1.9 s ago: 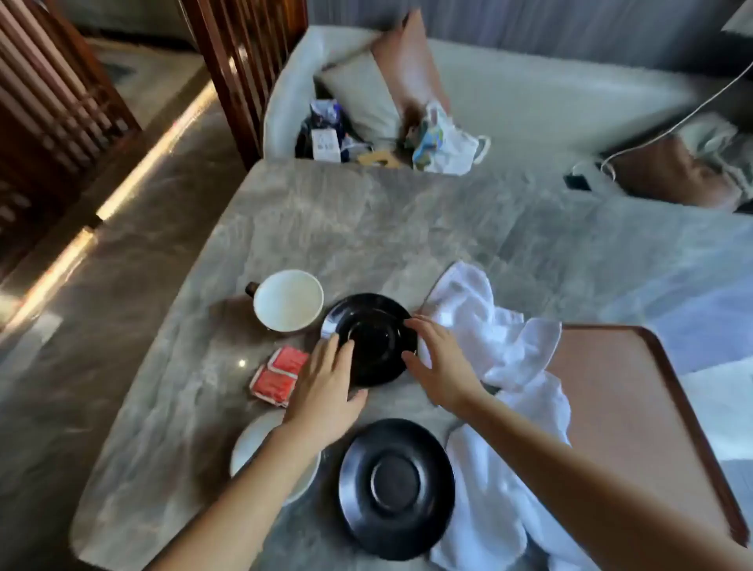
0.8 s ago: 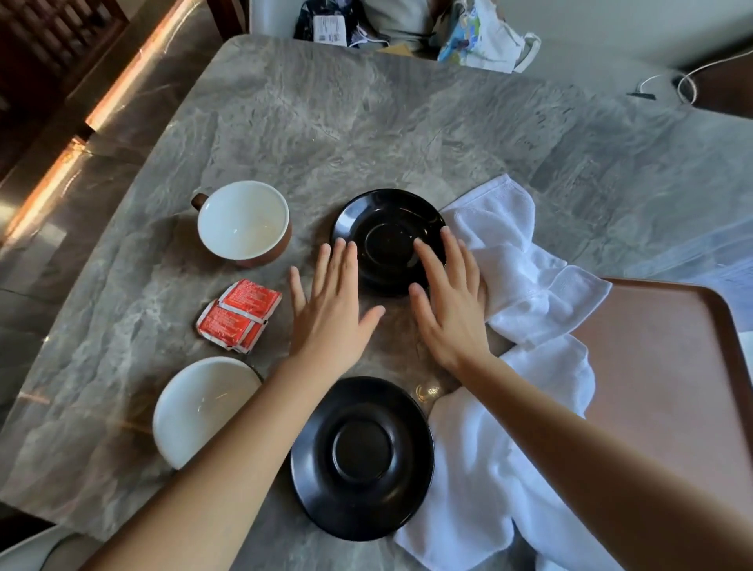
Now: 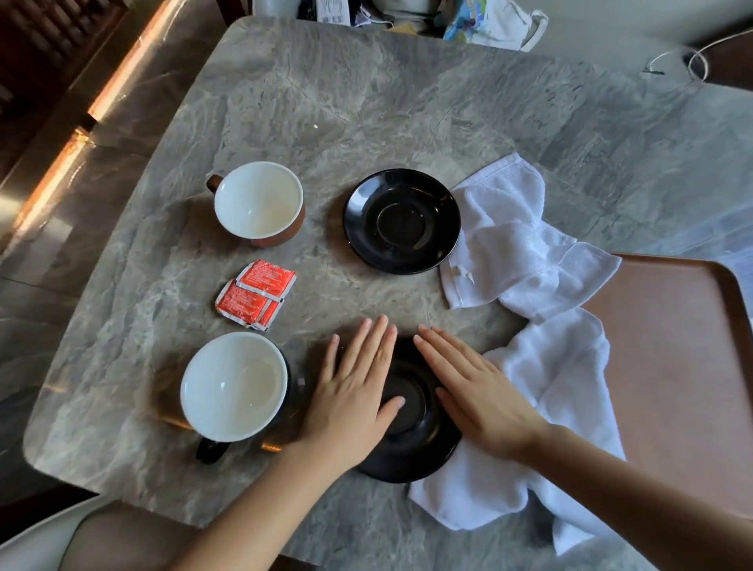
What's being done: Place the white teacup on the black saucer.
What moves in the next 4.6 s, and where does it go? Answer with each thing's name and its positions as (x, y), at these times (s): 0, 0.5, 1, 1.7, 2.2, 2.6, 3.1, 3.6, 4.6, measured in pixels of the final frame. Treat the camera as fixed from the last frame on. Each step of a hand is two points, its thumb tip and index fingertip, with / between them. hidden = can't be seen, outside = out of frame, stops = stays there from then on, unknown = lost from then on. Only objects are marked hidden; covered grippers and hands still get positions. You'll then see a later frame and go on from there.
white teacup with black exterior: (234, 387) (234, 387) (243, 380) (394, 401) (400, 402) stops
white teacup with brown exterior: (259, 202) (259, 202) (259, 202) (259, 202) (259, 202) (259, 202) (259, 202) (262, 205) (412, 203)
left hand: (400, 401)/(388, 330) (222, 377)/(186, 341) (217, 412)/(216, 402) (357, 386)/(368, 396) (336, 353)/(333, 320) (388, 254)/(366, 220) (263, 201)/(263, 175) (218, 218)/(221, 208) (379, 216)/(379, 207)
right hand: (438, 385)/(417, 335) (289, 362)/(273, 320) (278, 358)/(261, 327) (420, 386)/(406, 361) (463, 310)/(448, 295) (431, 267)/(430, 241) (351, 199)/(349, 186) (294, 204)/(294, 191) (443, 204)/(431, 187)

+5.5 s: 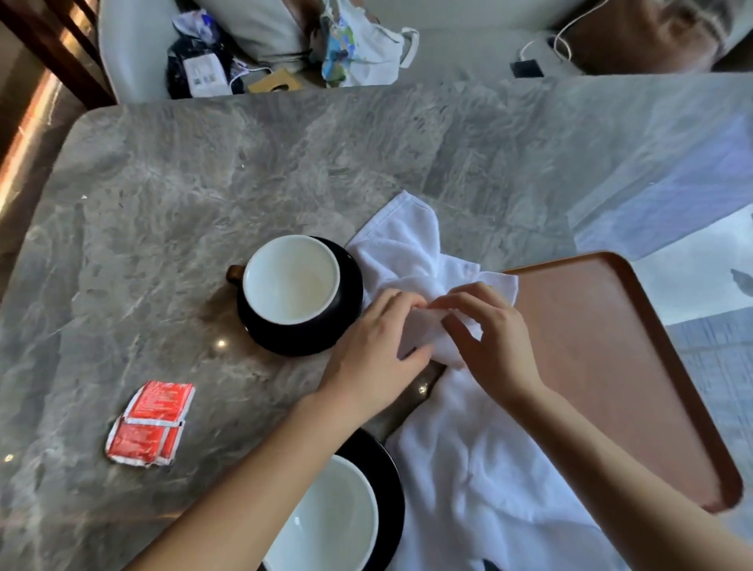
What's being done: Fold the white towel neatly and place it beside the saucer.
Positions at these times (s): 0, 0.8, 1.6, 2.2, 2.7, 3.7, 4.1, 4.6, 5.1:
white towel: (424, 277) (410, 297) outside (127, 492) (176, 466) (66, 516) (3, 377) outside (126, 482)
left hand: (433, 345)/(424, 306) (296, 293)/(320, 303) unknown
right hand: (446, 314)/(430, 304) (489, 290)/(577, 308) outside (149, 419)/(162, 426) (191, 356)/(189, 364) outside outside outside (130, 467)/(114, 476)

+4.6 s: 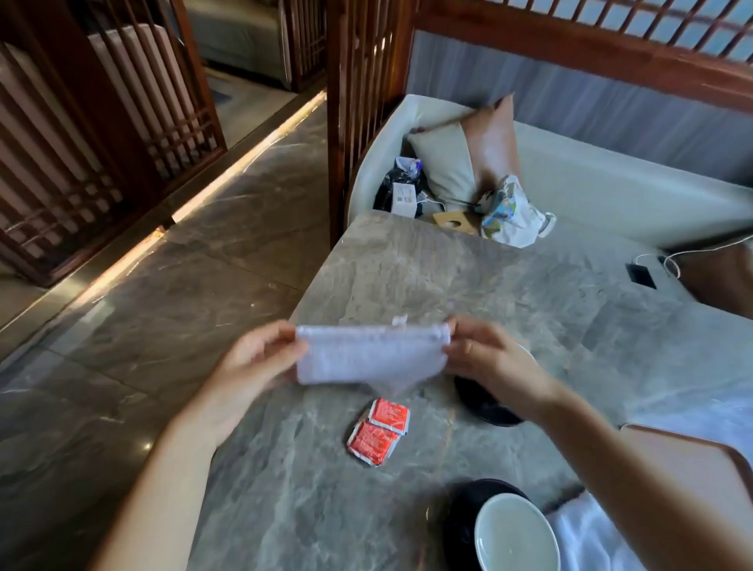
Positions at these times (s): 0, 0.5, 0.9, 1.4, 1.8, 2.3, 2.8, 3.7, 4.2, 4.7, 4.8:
white towel: (373, 354) (362, 455) (357, 445) (357, 442) (354, 440) (354, 438) (360, 425) (366, 444) (376, 440) (381, 461) (381, 463)
left hand: (307, 348)/(317, 337) (311, 449)/(312, 442) (306, 408)/(305, 407) (312, 429)/(303, 400) (321, 526)/(337, 487) (314, 485)/(335, 475) (330, 478)/(334, 465) (341, 470)/(351, 464) (376, 475)/(375, 423) (382, 486)/(370, 431) (382, 485)/(369, 432)
right hand: (439, 351)/(436, 350) (416, 446)/(411, 447) (397, 399)/(396, 402) (394, 405)/(401, 392) (411, 488)/(397, 466) (409, 471)/(394, 467) (422, 426)/(413, 416) (383, 390)/(377, 381) (373, 393)/(367, 383) (350, 406)/(342, 378) (350, 406)/(342, 378)

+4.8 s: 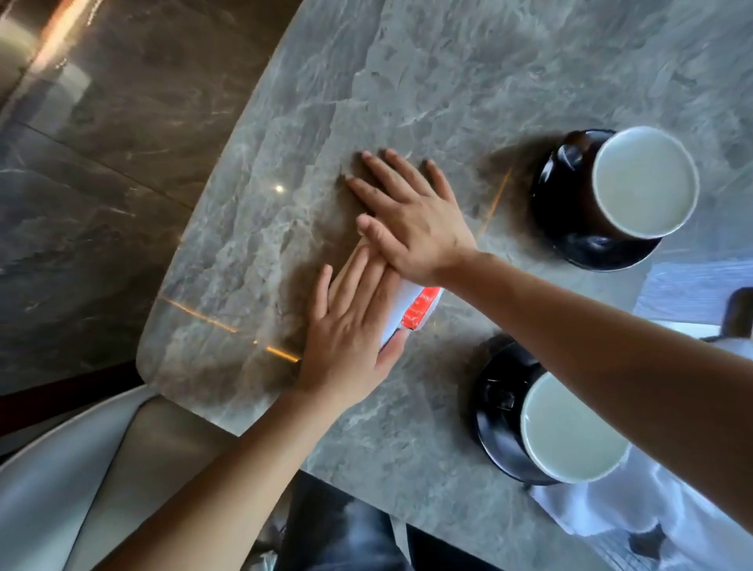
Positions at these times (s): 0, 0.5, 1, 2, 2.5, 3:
white towel: (400, 299) (393, 297) (393, 241) outside outside outside
left hand: (399, 323)/(387, 258) (387, 331)/(378, 269) (357, 285)/(356, 244) outside unknown
right hand: (362, 217)/(352, 174) (360, 211)/(352, 178) (461, 186)/(441, 179) outside outside (745, 253)/(694, 224)

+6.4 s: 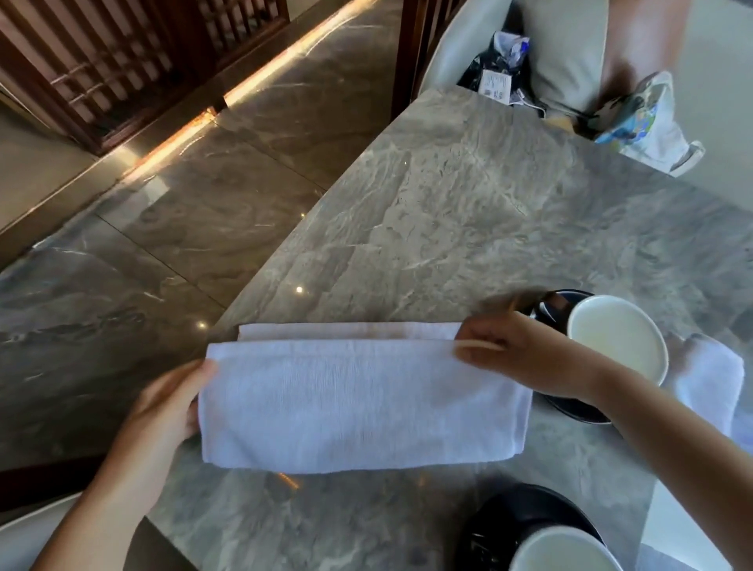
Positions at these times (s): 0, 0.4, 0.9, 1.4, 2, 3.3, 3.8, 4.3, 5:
white towel: (367, 398) (356, 385) (354, 379) (353, 388) (341, 405) (422, 393) (400, 353) (399, 339) (393, 334)
left hand: (213, 362)/(231, 352) (229, 340)/(240, 345) (249, 346)/(242, 350) (266, 372)/(260, 364) (299, 367)/(284, 356) (364, 421)/(366, 415) (338, 295)/(338, 304) (341, 288)/(337, 282) (373, 349)/(356, 301)
right hand: (451, 351)/(468, 364) (431, 320)/(439, 330) (436, 332)/(448, 335) (368, 328)/(360, 300) (341, 324)/(337, 313) (484, 448)/(492, 433) (432, 297)/(439, 304) (433, 296)/(442, 275) (399, 341)/(408, 289)

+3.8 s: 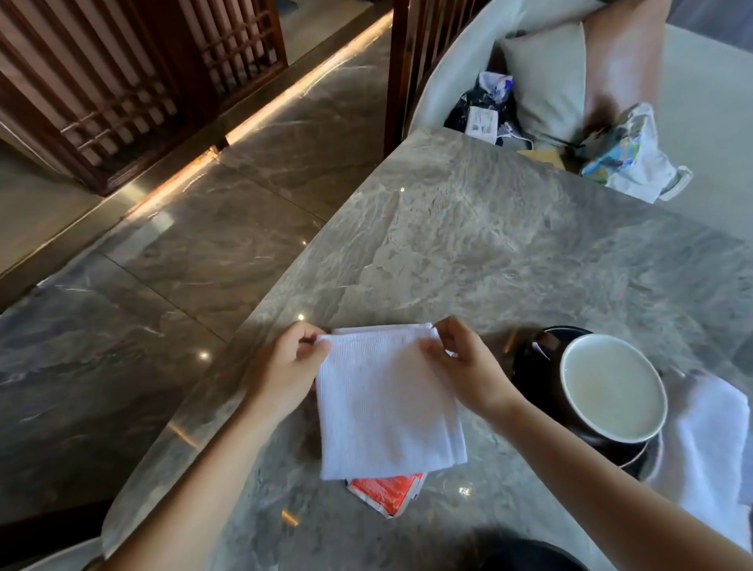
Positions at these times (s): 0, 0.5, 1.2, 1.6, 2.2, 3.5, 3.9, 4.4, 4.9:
white towel: (388, 403) (390, 394) (380, 391) (381, 393) (385, 387) (385, 356) (384, 358) (387, 354) (363, 384)
left hand: (327, 339)/(328, 348) (330, 332)/(327, 326) (365, 395)/(347, 343) (360, 406)/(364, 365) (338, 452)/(360, 419) (388, 416)/(387, 352) (384, 427)/(386, 361) (385, 424)/(387, 361) (359, 456)/(356, 386)
right hand: (423, 339)/(430, 346) (424, 337)/(432, 315) (391, 385)/(399, 330) (413, 387)/(398, 349) (443, 444)/(434, 422) (406, 322)/(402, 299) (407, 317)/(404, 286) (404, 314)/(405, 283) (364, 343)/(360, 306)

